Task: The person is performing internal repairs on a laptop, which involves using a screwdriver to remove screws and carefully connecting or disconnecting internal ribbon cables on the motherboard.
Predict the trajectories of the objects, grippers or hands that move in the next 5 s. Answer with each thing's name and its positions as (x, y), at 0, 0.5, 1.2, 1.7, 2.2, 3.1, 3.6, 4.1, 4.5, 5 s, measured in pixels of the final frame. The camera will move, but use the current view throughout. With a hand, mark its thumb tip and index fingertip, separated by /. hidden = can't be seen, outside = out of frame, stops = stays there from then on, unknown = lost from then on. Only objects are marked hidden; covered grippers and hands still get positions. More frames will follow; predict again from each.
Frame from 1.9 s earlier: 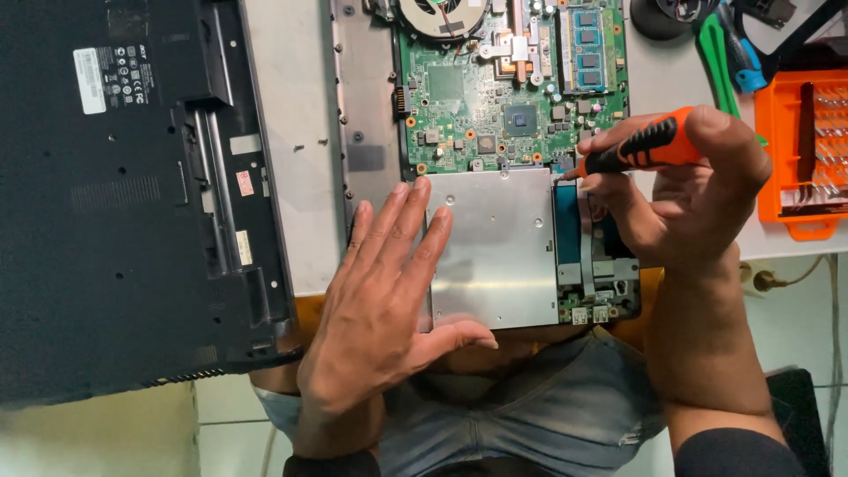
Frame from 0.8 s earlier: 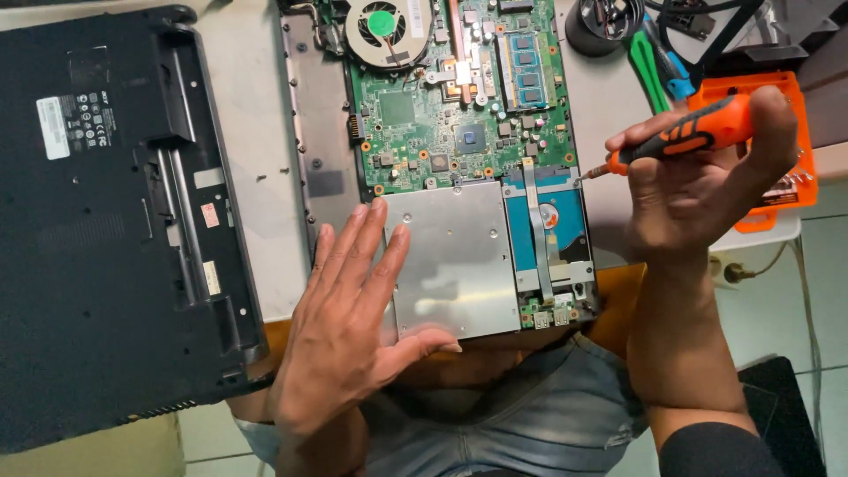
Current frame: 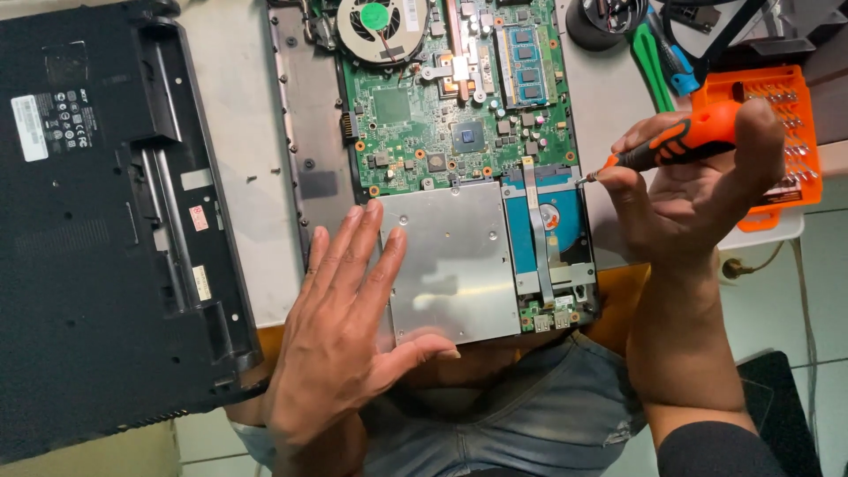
orange and black screwdriver: (676, 142) (670, 144) (662, 151) (709, 135) (596, 142) (579, 145) (569, 149) (564, 155) (568, 159) (740, 183)
right hand: (604, 166)/(744, 119) (628, 156)/(723, 120) (615, 170)/(706, 134) (655, 153)/(794, 114) (553, 169)/(642, 113) (544, 171)/(619, 120) (533, 180)/(595, 130) (533, 181)/(593, 141) (534, 184)/(592, 153) (669, 231)/outside

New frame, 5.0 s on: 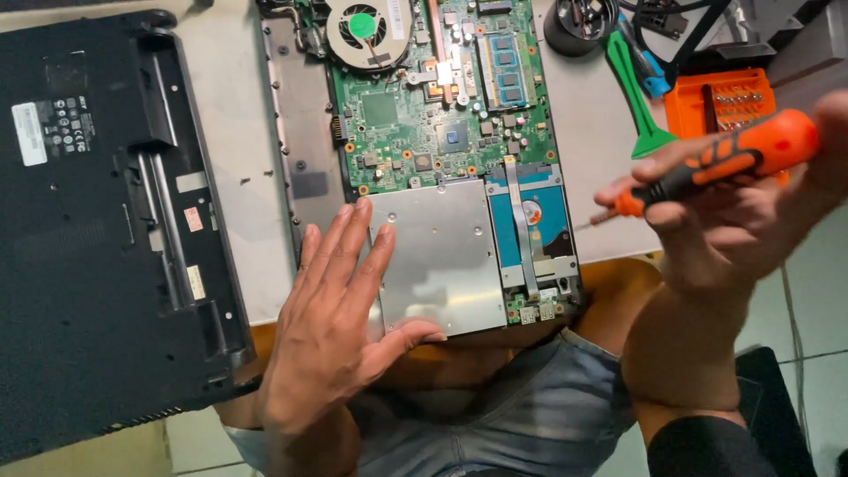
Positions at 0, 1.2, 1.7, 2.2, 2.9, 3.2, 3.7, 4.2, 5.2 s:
orange and black screwdriver: (709, 166) (652, 196) (649, 200) (653, 205) (638, 160) (632, 159) (619, 169) (615, 176) (672, 252)
right hand: (648, 216)/(817, 131) (605, 223)/(696, 189) (597, 237)/(695, 188) (608, 232)/(702, 190) (587, 181)/(684, 128) (584, 180)/(676, 128) (564, 197)/(659, 148) (577, 201)/(646, 165) (622, 269)/(725, 230)

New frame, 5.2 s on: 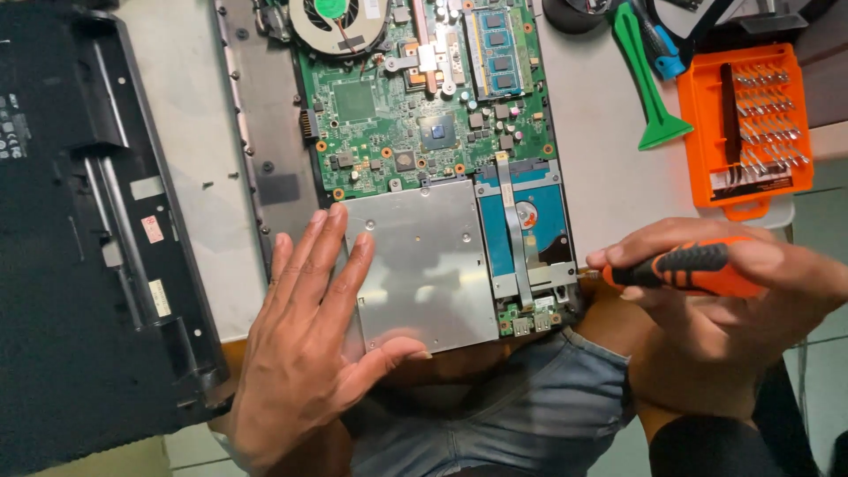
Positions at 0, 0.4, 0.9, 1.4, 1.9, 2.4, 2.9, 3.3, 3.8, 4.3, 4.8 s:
orange and black screwdriver: (682, 269) (665, 256) (656, 270) (656, 284) (668, 266) (625, 170) (637, 167) (615, 176) (676, 188) (703, 178) (694, 168)
silver ribbon cable: (514, 229) (514, 229) (514, 229) (514, 229) (514, 229) (514, 229) (534, 229) (548, 226) (508, 237) stops
left hand: (425, 350)/(370, 238) (426, 348)/(372, 238) (425, 349)/(372, 239) (426, 352)/(372, 240) (429, 352)/(375, 239) (539, 335)/(521, 255) (527, 301)/(530, 262) (526, 295)/(530, 256) (580, 249)/(590, 209) (572, 42)/(554, 0) (571, 57)/(543, 45)
right hand: (625, 281)/(747, 250) (615, 271)/(715, 242) (605, 307)/(689, 258) (631, 315)/(698, 286) (615, 304)/(721, 249) (624, 201)/(672, 91) (630, 192)/(673, 83) (605, 206)/(645, 99) (669, 207)/(728, 114) (700, 176)/(768, 112) (691, 175)/(763, 109)

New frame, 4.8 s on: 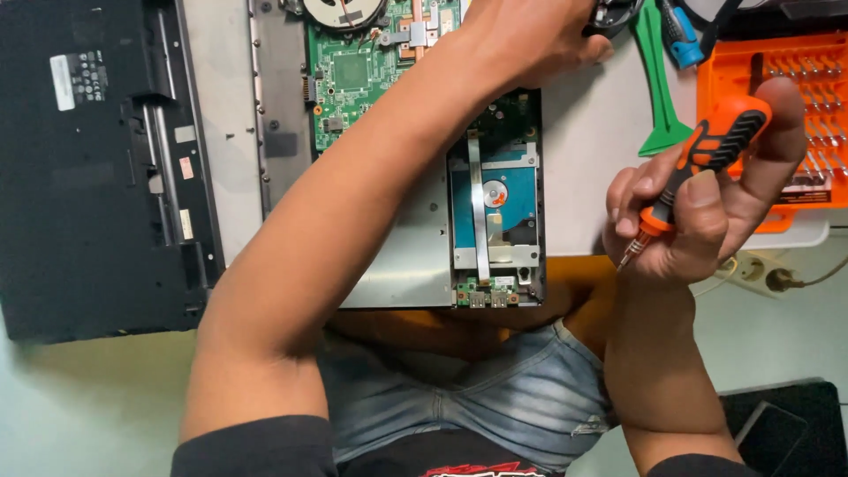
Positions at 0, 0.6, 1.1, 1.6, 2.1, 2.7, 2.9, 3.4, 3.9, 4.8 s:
orange and black screwdriver: (700, 166) (704, 183) (711, 187) (627, 196) (585, 207) (600, 208) (607, 224) (577, 251) (593, 219) (581, 197)
right hand: (697, 174)/(783, 104) (701, 203)/(771, 122) (708, 206)/(756, 138) (621, 246)/(602, 206) (551, 295)/(553, 237) (567, 293)/(567, 240) (595, 284)/(567, 265) (560, 312)/(547, 288) (564, 293)/(559, 262) (558, 263)/(556, 238)

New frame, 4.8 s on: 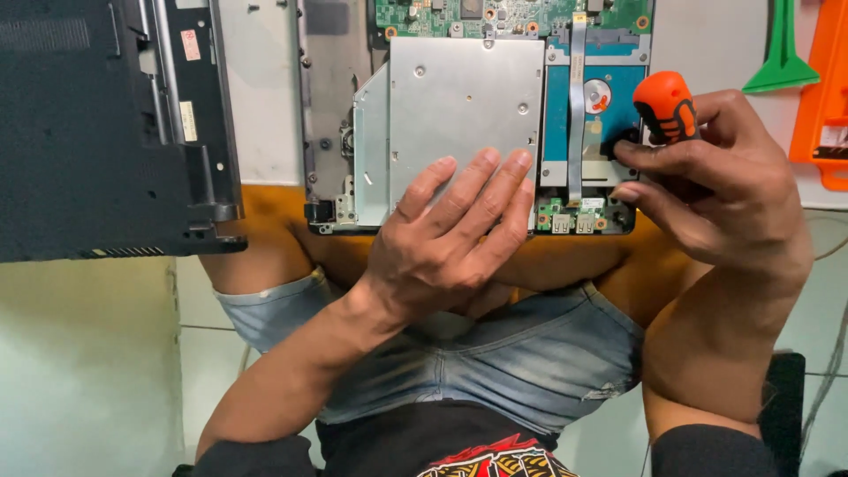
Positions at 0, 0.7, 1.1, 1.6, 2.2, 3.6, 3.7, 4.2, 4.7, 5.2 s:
orange and black screwdriver: (669, 115) (680, 93) (676, 96) (674, 121) (681, 132) (725, 84) (731, 82) (723, 94) (721, 182) (719, 198)
open laptop with exposed motherboard: (474, 27) (474, 27) (474, 27) (474, 27) (474, 27) outside outside (470, 11) (490, 32) (489, 31)
silver ribbon cable: (576, 110) (576, 110) (576, 110) (598, 95) (628, 98) (579, 147) stops
left hand: (513, 197)/(527, 183) (540, 221)/(536, 173) (557, 193)/(558, 125) (566, 166)/(588, 98) (569, 173)/(582, 107) (356, 275)/(316, 251) (364, 247)/(290, 207) (372, 244)/(308, 198) (395, 278)/(345, 221) (493, 224)/(501, 182)
right hand: (625, 194)/(631, 162) (660, 170)/(633, 131) (651, 191)/(632, 128) (620, 219)/(630, 129) (618, 217)/(638, 144) (670, 116)/(669, 104) (676, 115)/(676, 104) (666, 129)/(668, 117) (649, 207)/(665, 185) (662, 222)/(665, 203)

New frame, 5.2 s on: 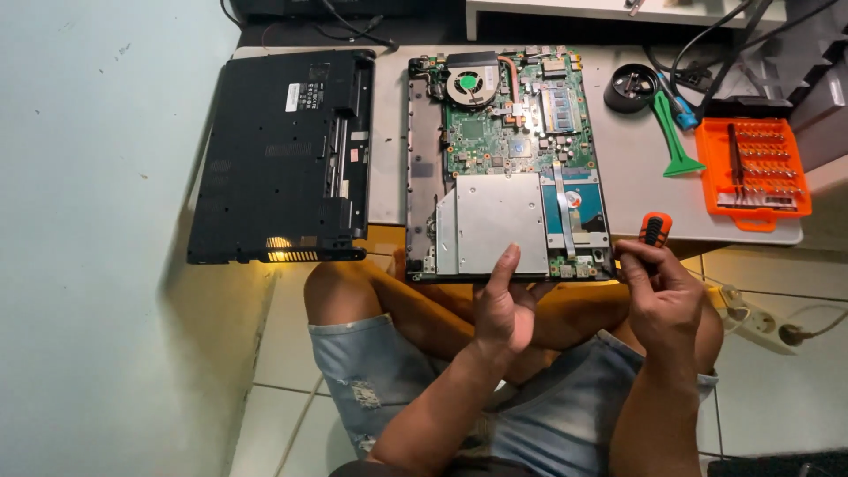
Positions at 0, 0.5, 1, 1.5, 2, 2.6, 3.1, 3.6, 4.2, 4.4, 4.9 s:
orange and black screwdriver: (652, 238) (687, 268) (710, 295) (825, 409) outside (609, 458) (533, 359) (708, 293) (712, 273) (764, 210) (534, 77)
open laptop with exposed motherboard: (504, 159) (499, 252) (511, 351) (574, 326) (575, 279) (568, 226) (545, 164) (559, 153) (537, 138) (533, 141) (513, 120)
silver ribbon cable: (563, 209) (551, 327) (520, 458) (503, 400) (468, 269) (475, 178) (474, 108) (490, 93) (480, 73) (477, 81) (458, 60)
left hand: (514, 254)/(517, 238) (478, 366)/(488, 352) (419, 459)/(422, 400) (413, 338)/(444, 325) (374, 264)/(438, 245) (454, 245)/(476, 231) (457, 247)/(488, 236) (508, 296)/(467, 238) (469, 260)/(432, 224) (466, 262)/(432, 225) (465, 188)/(447, 160)
right hand: (624, 259)/(622, 246) (667, 282)/(706, 235) (666, 288)/(649, 281) (762, 388)/(750, 374) (670, 464)/(681, 420) (573, 425)/(586, 387) (507, 344)/(512, 308) (677, 280)/(702, 254) (679, 265)/(687, 241) (758, 219)/(746, 183) (526, 120)/(535, 28)

